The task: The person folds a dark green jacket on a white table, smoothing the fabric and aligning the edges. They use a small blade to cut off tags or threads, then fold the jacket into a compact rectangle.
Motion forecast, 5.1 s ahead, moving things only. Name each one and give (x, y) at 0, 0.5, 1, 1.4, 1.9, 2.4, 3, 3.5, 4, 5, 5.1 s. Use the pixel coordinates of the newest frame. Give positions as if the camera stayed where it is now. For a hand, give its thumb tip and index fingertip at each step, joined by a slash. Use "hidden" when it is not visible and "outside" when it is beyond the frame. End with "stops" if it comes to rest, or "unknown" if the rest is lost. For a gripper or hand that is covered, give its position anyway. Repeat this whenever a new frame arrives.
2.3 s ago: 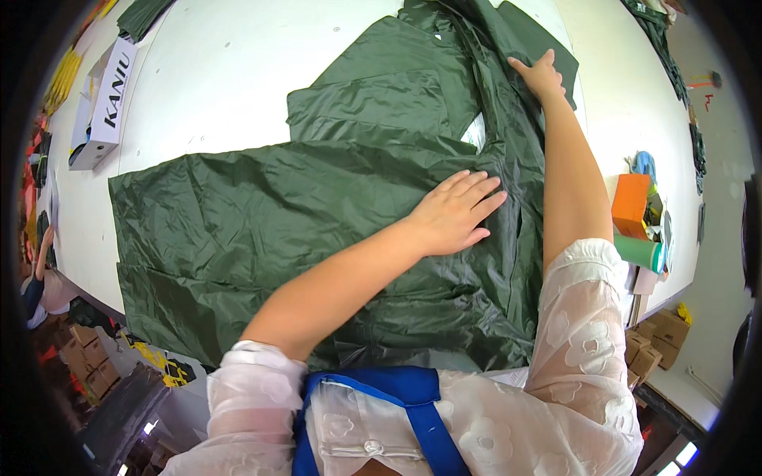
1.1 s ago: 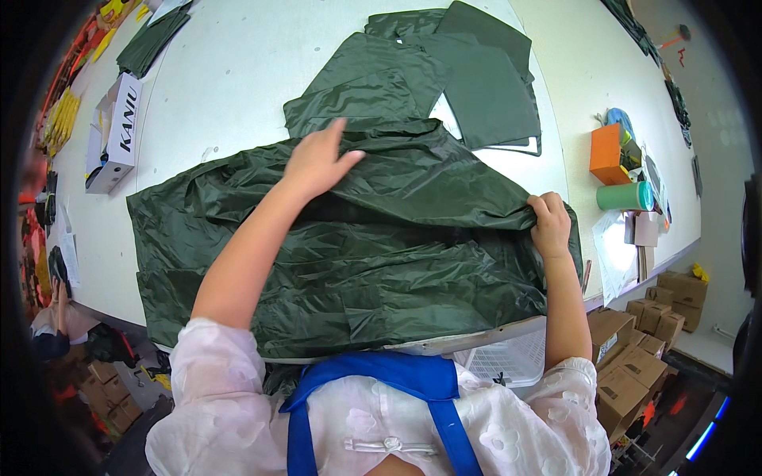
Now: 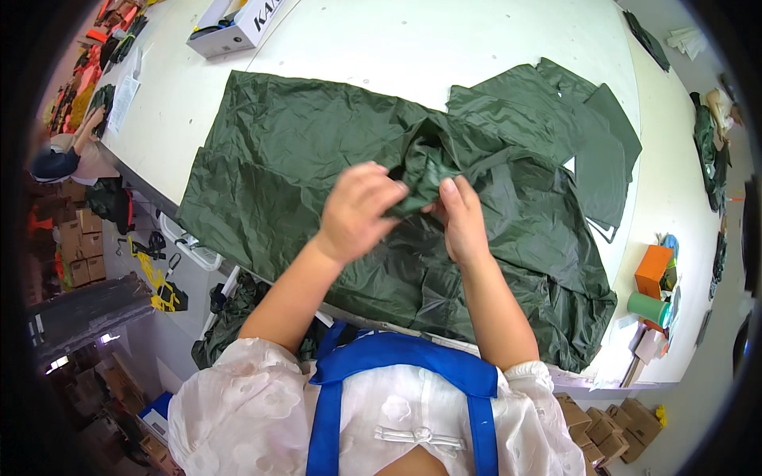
dark green jacket: (393, 220) (370, 242) (391, 208) (387, 205) (388, 203) (403, 185) (385, 190) (387, 209) (343, 248) (397, 273) (407, 266)
left hand: (393, 208)/(397, 185) (376, 211)/(375, 171) (325, 127)/(330, 125) (367, 133)/(355, 112) (334, 111)/(346, 111) (343, 126)/(352, 85) (346, 110)/(342, 83) (351, 102)/(360, 94) (276, 254)/(278, 249) (289, 282)/(292, 261) (334, 309)/(344, 280)
right hand: (445, 189)/(438, 173) (466, 217)/(470, 194) (549, 200)/(562, 182) (549, 172)/(549, 170) (548, 160)/(555, 166) (545, 164)/(554, 167) (545, 160)/(554, 164) (554, 176)/(555, 160) (534, 337)/(532, 325) (522, 339)/(517, 327) (514, 345)/(508, 336)

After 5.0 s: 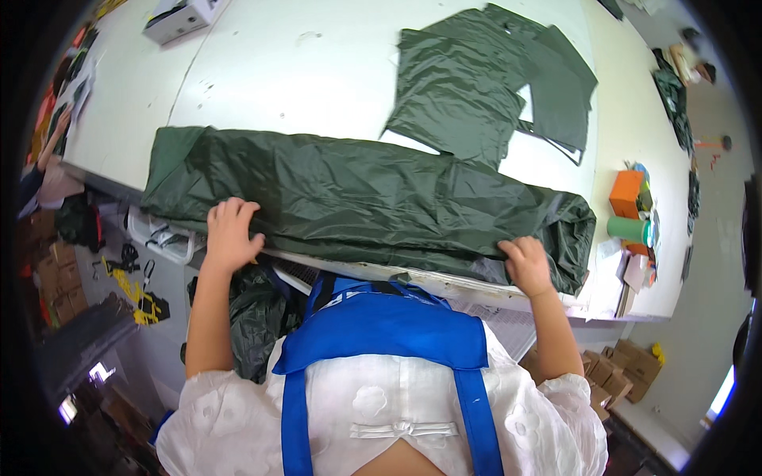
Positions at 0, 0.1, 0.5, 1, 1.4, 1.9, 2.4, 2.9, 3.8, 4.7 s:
dark green jacket: (369, 202) (378, 202) (380, 209) (378, 203) (383, 201) (386, 212) (371, 218) (381, 206) (328, 199) (294, 192)
left hand: (261, 236)/(261, 210) (310, 253)/(316, 217) (345, 253)/(367, 236) (346, 254)/(368, 236) (357, 242)/(373, 221) (436, 147)/(431, 140) (421, 180)/(430, 153) (384, 264)/(407, 243) (383, 262)/(398, 237) (196, 165)/(191, 154)
right hand: (509, 258)/(502, 245) (502, 267)/(495, 257) (568, 212)/(559, 198) (466, 162)/(458, 157) (424, 180)/(442, 155) (541, 186)/(544, 194) (560, 191)/(562, 196) (585, 235)/(583, 218) (443, 232)/(439, 203) (403, 246)/(400, 219)

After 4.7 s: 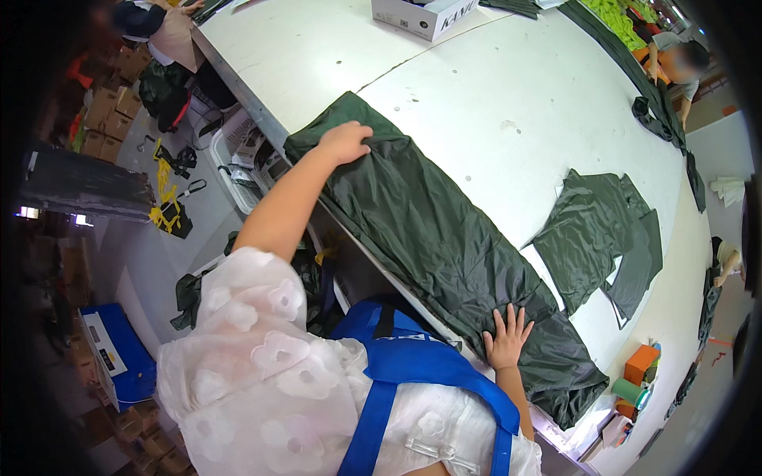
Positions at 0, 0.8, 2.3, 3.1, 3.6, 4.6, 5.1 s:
dark green jacket: (441, 244) (442, 241) (425, 218) (423, 216) (396, 195) (398, 213) (408, 217)
left hand: (366, 154)/(365, 140) (344, 192)/(350, 192) (354, 74)/(364, 68) (365, 96)/(369, 94) (331, 124)/(332, 116) (313, 150)/(322, 150) (321, 153)/(331, 149)
right hand: (485, 333)/(496, 311) (429, 252)/(427, 241) (459, 209)/(477, 208) (445, 173)/(450, 169) (399, 153)/(384, 137) (355, 197)/(359, 189) (364, 211)/(360, 204)

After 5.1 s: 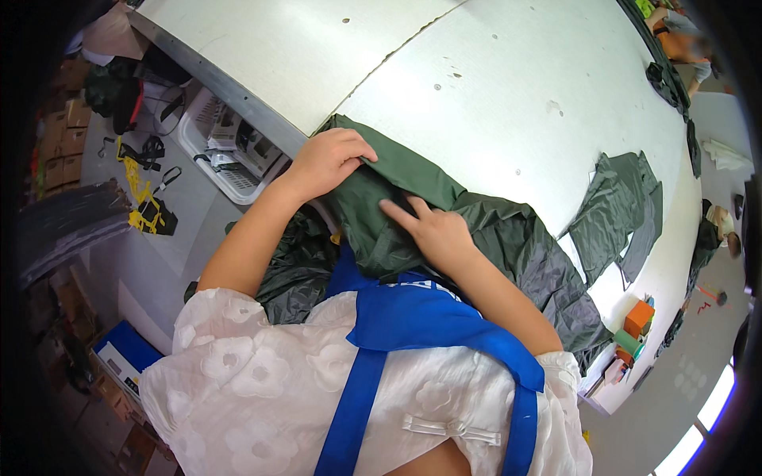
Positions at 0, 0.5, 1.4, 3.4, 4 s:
dark green jacket: (476, 238) (468, 233) (457, 215) hidden (477, 216)
left hand: (356, 162)/(371, 158) (350, 163)/(358, 159) (307, 141)/(309, 127) (362, 116)/(359, 88) (410, 120)/(415, 84)
right hand: (418, 226)/(411, 216) (480, 160)/(497, 127) (439, 164)/(443, 145) unknown

